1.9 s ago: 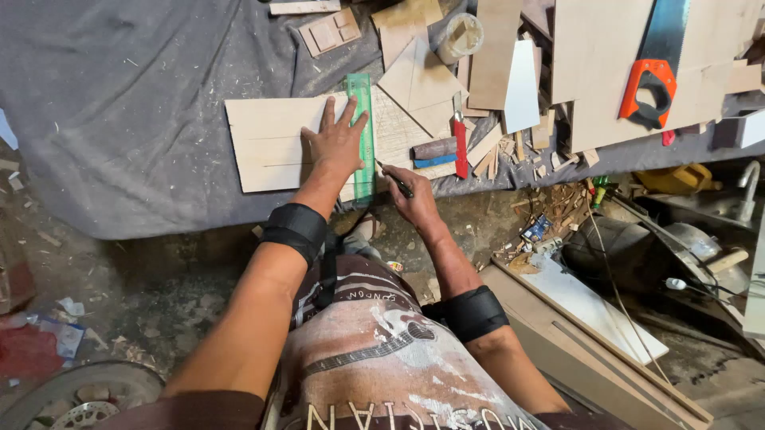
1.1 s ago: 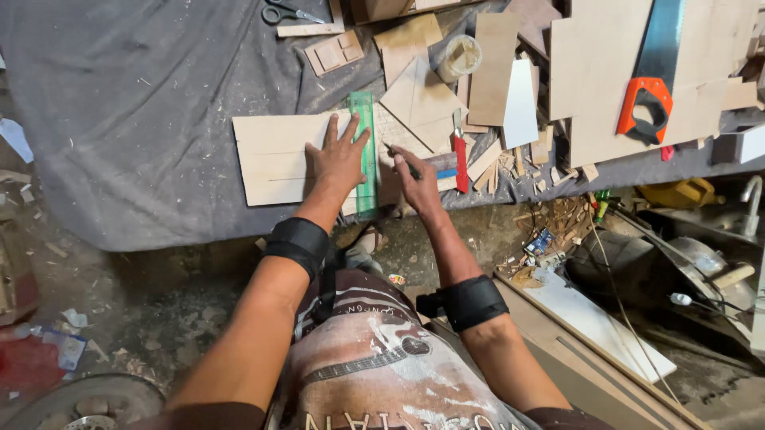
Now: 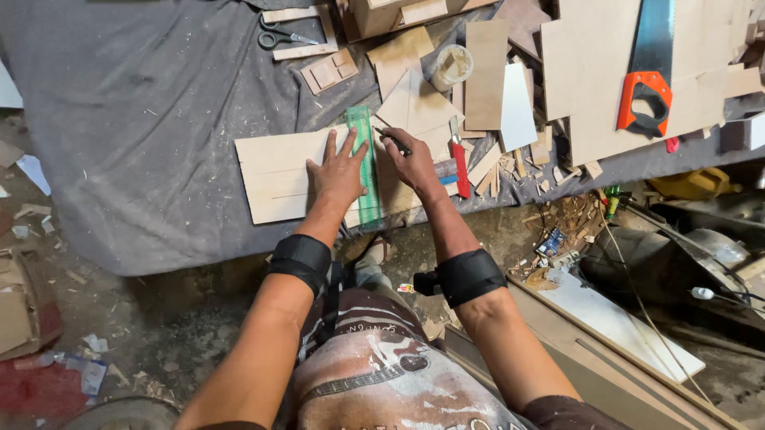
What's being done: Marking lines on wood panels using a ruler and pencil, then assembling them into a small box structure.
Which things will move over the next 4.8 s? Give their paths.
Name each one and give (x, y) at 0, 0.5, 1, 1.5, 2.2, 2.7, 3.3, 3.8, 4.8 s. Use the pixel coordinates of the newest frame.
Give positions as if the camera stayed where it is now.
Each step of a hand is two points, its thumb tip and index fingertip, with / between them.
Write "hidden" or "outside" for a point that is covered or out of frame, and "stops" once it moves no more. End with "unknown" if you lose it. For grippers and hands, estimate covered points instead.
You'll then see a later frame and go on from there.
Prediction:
light plywood panel with pencil lines: (306, 176) (306, 176) (306, 176) (315, 181) (305, 163) (328, 179) (367, 169) (355, 167) (347, 165)
green transparent ruler: (365, 167) (363, 162) (369, 167) (373, 162) (455, 169) (463, 210) (429, 209) (377, 167) (373, 166)
dark pencil: (391, 141) (433, 190) (401, 213) (379, 204) (437, 234) (477, 254) hidden hidden (410, 202)
left hand: (365, 194)/(367, 142) (366, 190)/(366, 139) (368, 194)/(369, 140) (283, 194)/(283, 175) (240, 186)/(246, 178) (386, 124)/(378, 120) (378, 197)/(378, 130) (378, 198)/(372, 145) (378, 206)/(371, 142)
right hand: (387, 141)/(385, 131) (427, 190)/(422, 175) (401, 221)/(396, 206) (368, 219)/(381, 197) (453, 223)/(462, 202) (459, 261)/(468, 243) (430, 258)/(444, 230) (379, 221)/(395, 181) (408, 206)/(406, 182)

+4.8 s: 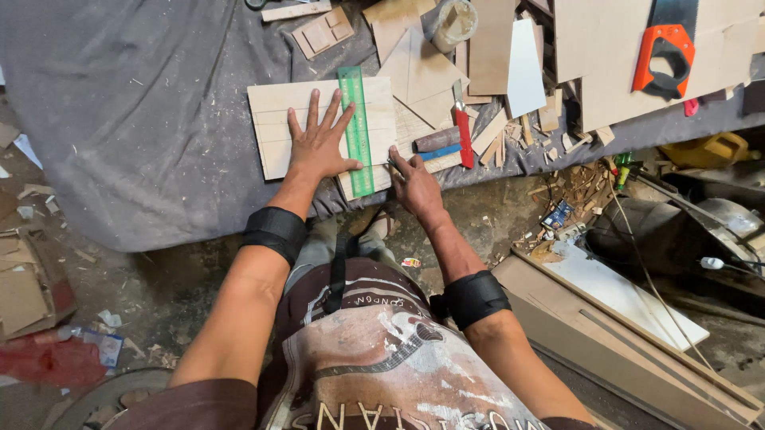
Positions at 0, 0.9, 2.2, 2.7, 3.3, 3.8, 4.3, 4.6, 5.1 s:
light plywood panel with pencil lines: (324, 128) (324, 126) (326, 126) (334, 124) (340, 115) (334, 110) (333, 122) (333, 137) (331, 138)
green transparent ruler: (356, 131) (358, 130) (356, 131) (346, 127) (356, 117) (350, 114) (347, 124) (345, 140) (364, 134)
dark pencil: (394, 171) (394, 170) (415, 181) (414, 163) (426, 141) (390, 154) (387, 144) (399, 139) (400, 139)
left hand: (361, 174)/(353, 106) (363, 174)/(355, 104) (354, 173)/(349, 101) (350, 154)/(328, 92) (289, 117)/(277, 102) (284, 110)/(269, 90) (283, 123)/(266, 104) (335, 168)/(317, 122) (368, 181)/(357, 120)
right hand: (393, 175)/(391, 150) (391, 178)/(390, 148) (413, 186)/(411, 170) (415, 189)/(414, 164) (418, 159)/(419, 135) (400, 190)/(388, 161) (395, 180)/(382, 149) (407, 178)/(394, 145) (407, 185)/(396, 147)

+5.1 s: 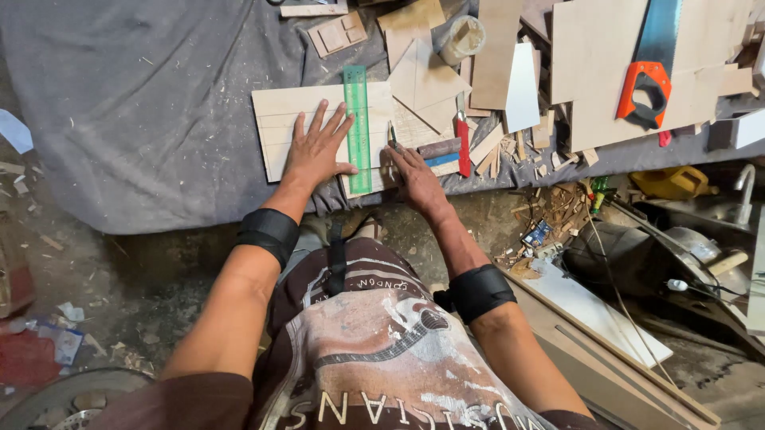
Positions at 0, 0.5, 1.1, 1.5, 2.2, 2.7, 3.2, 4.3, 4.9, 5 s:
light plywood panel with pencil lines: (324, 131) (324, 130) (322, 130) (322, 130) (322, 130) (322, 130) (322, 130) (335, 122) (309, 128) (306, 123)
green transparent ruler: (357, 130) (358, 130) (354, 129) (353, 129) (354, 129) (354, 131) (357, 129) (328, 136) (275, 135) (268, 119)
dark pencil: (393, 139) (390, 133) (383, 127) (383, 127) (375, 118) (375, 117) (380, 114) (442, 170) (384, 134) (384, 127)
left hand: (357, 178)/(351, 116) (359, 178)/(350, 116) (354, 178)/(348, 115) (354, 178)/(346, 115) (354, 178)/(349, 116) (355, 179)/(350, 117) (356, 176)/(351, 114) (329, 178)/(312, 123) (304, 153)/(263, 120) (288, 147)/(251, 110)
right hand: (397, 184)/(389, 146) (390, 172)/(385, 140) (382, 132)/(380, 118) (382, 132)/(379, 119) (379, 124)/(377, 115) (375, 122)/(374, 115) (378, 122)/(378, 115) (436, 176)/(441, 172) (368, 139)/(375, 129) (369, 139)/(375, 137)

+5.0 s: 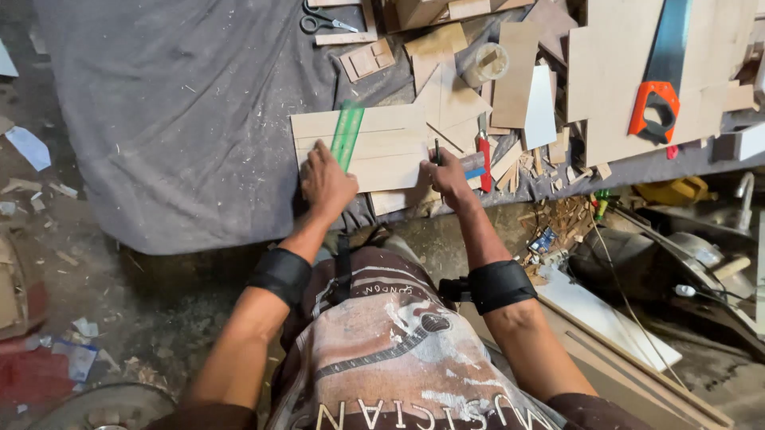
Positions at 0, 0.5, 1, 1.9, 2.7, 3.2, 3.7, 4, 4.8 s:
light plywood panel with pencil lines: (362, 150) (408, 129) outside outside outside outside outside outside outside
green transparent ruler: (342, 150) (338, 131) stops
dark pencil: (436, 153) (483, 124) outside outside outside outside outside outside outside
left hand: (347, 173)/(315, 140) (340, 175)/(319, 136) outside outside outside outside outside outside outside
right hand: (423, 164)/(427, 162) (472, 135)/(481, 128) outside outside outside outside outside outside outside

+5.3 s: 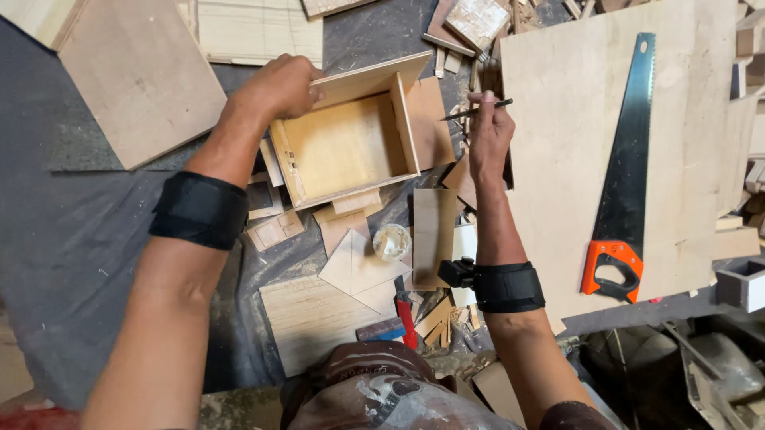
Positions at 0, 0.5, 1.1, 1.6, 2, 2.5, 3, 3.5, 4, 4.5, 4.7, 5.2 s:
dark pencil: (476, 110) (444, 114) (458, 116) (472, 114) (436, 18) stops
left hand: (319, 97)/(318, 85) (322, 93)/(321, 83) (324, 87)/(322, 77) (324, 83)/(320, 73) (325, 86)/(324, 73) (326, 87)/(326, 73) (324, 86)/(329, 69) stops
right hand: (486, 96)/(468, 99) (451, 117)/(445, 107) (470, 126)/(462, 115) (464, 113)/(464, 92) (427, 57)/(430, 31) (430, 52)/(427, 41) stops

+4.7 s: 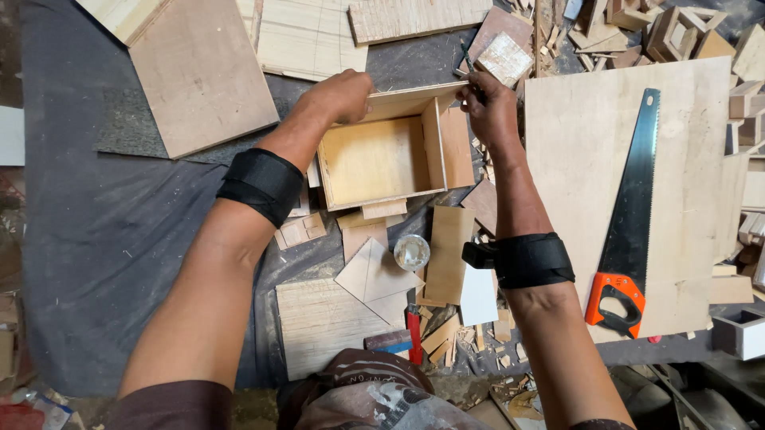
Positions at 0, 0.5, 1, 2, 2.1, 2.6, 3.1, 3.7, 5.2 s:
dark pencil: (469, 62) (466, 61) (467, 63) (434, 141) (417, 140) (418, 125) (423, 118) (429, 109) (426, 105)
left hand: (366, 111)/(369, 93) (365, 111)/(368, 93) (365, 112)/(371, 93) (366, 107)/(370, 98) (363, 106)/(370, 99) (357, 100)/(366, 93) (355, 100)/(366, 93) (352, 93)/(362, 88) (349, 91)/(358, 87)
right hand: (464, 88)/(462, 79) (463, 88)/(461, 78) (464, 89)/(462, 81) (431, 162)/(422, 153) (414, 166)/(411, 152) (396, 149)/(408, 149) (414, 140)/(413, 140) (413, 148)/(420, 121) (413, 137)/(422, 115)

